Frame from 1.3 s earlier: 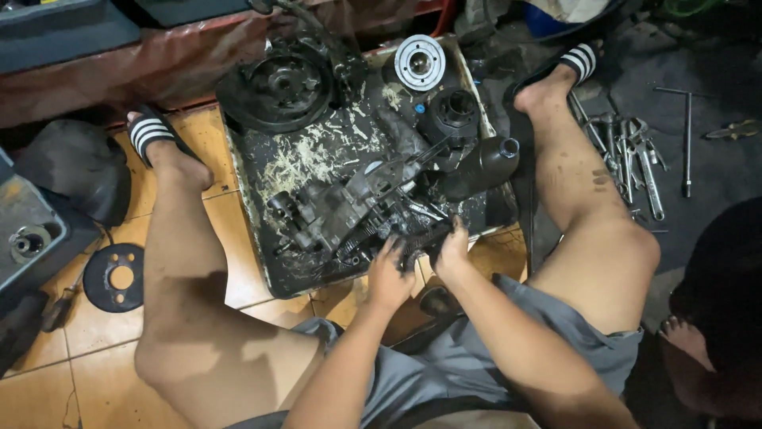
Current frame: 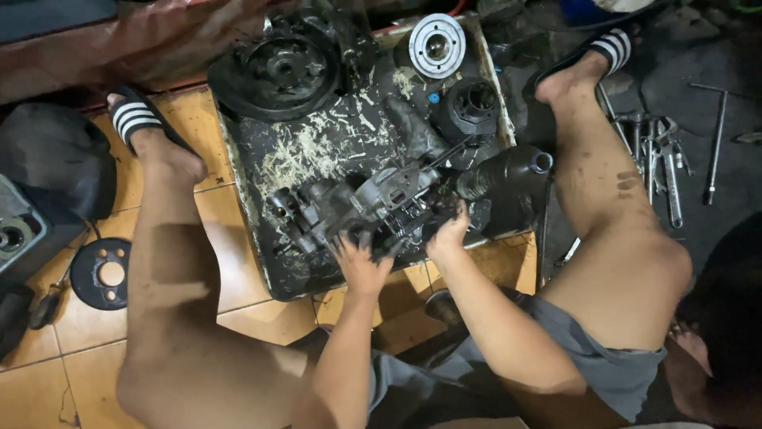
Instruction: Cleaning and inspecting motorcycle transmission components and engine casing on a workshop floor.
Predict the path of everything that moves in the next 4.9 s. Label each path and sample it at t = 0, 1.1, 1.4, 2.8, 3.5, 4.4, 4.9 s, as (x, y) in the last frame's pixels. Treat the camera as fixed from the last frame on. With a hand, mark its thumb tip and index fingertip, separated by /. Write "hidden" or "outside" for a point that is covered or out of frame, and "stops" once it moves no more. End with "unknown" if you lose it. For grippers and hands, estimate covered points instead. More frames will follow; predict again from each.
dark oily transmission gear assembly: (413, 231) (416, 240) (415, 242) (422, 249) (415, 236) stops
left hand: (392, 259)/(367, 240) (392, 249)/(379, 234) (397, 257)/(380, 235) (388, 297)/(383, 291) (341, 283)/(337, 286) (351, 266)/(342, 241) (343, 255)/(338, 246)
right hand: (446, 202)/(434, 196) (442, 197)/(431, 192) (440, 197)/(421, 194) (466, 220)/(460, 226) (439, 207)/(447, 212) (347, 283)/(361, 270) (362, 261)/(380, 249)

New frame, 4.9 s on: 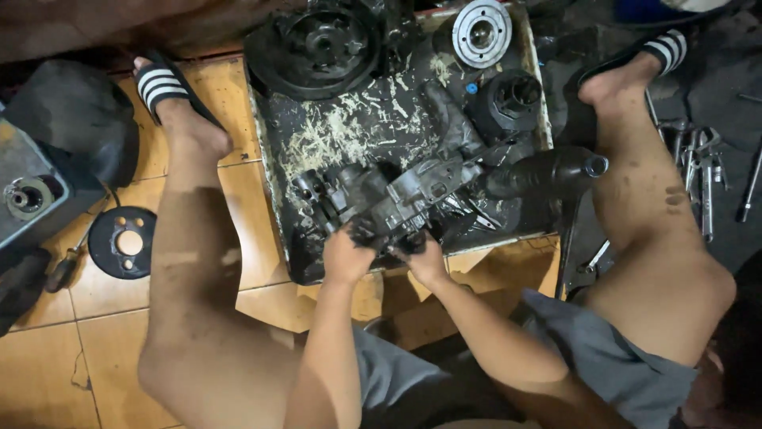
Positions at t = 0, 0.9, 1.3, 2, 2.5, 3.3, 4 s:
dark oily transmission gear assembly: (448, 229) (448, 229) (432, 236) (433, 245) (433, 245) (519, 218) (453, 230)
left hand: (378, 245)/(372, 235) (350, 266)/(345, 266) (349, 274)/(353, 276) (402, 279)/(398, 277) (406, 279)/(402, 280) (364, 285)/(367, 289) (409, 252)/(377, 216)
right hand: (391, 252)/(408, 241) (375, 250)/(420, 232) (420, 228)/(420, 237) (457, 245)/(452, 244) (455, 250)/(457, 249) (511, 232)/(514, 232) (447, 243)/(458, 227)

